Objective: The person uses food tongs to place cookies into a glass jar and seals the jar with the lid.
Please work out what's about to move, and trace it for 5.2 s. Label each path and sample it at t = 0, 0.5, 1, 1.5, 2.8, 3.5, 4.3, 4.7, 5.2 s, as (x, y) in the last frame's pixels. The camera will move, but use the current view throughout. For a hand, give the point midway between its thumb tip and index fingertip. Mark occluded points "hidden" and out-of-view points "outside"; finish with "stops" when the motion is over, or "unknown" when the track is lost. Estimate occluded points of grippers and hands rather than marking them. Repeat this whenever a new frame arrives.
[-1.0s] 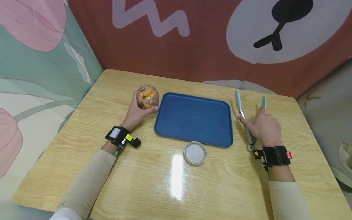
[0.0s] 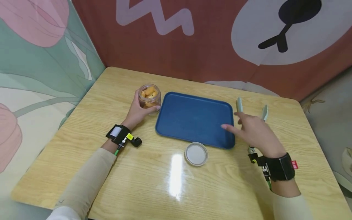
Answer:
clear jar of cookies: (150, 97) (150, 97) (150, 97) (150, 97) (178, 110) (193, 137) (188, 134) (190, 145) (189, 131)
white round jar lid: (196, 154) (196, 154) (193, 152) (195, 144) (202, 107) (201, 129) (197, 128) (199, 142) (195, 124)
left hand: (154, 96) (154, 96) (154, 97) (154, 97) (186, 111) (201, 137) (200, 137) (201, 151) (198, 130)
right hand: (230, 121) (190, 154) (189, 150) (193, 145) (201, 107) (199, 132) (190, 129) (190, 144) (193, 117)

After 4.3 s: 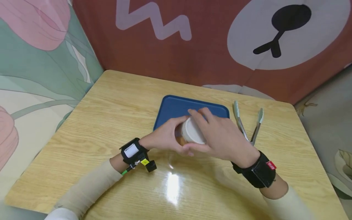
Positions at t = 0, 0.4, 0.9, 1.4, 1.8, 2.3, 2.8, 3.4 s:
clear jar of cookies: (186, 136) (187, 146) (186, 132) (182, 138) (181, 138) (167, 111) (152, 100) (149, 96)
white round jar lid: (195, 130) (197, 143) (193, 126) (191, 135) (189, 134) (171, 103) (152, 93) (148, 91)
left hand: (197, 138) (199, 152) (195, 132) (194, 144) (191, 142) (175, 110) (156, 98) (153, 95)
right hand: (188, 130) (188, 145) (190, 119) (183, 134) (183, 131) (202, 118) (213, 123) (212, 124)

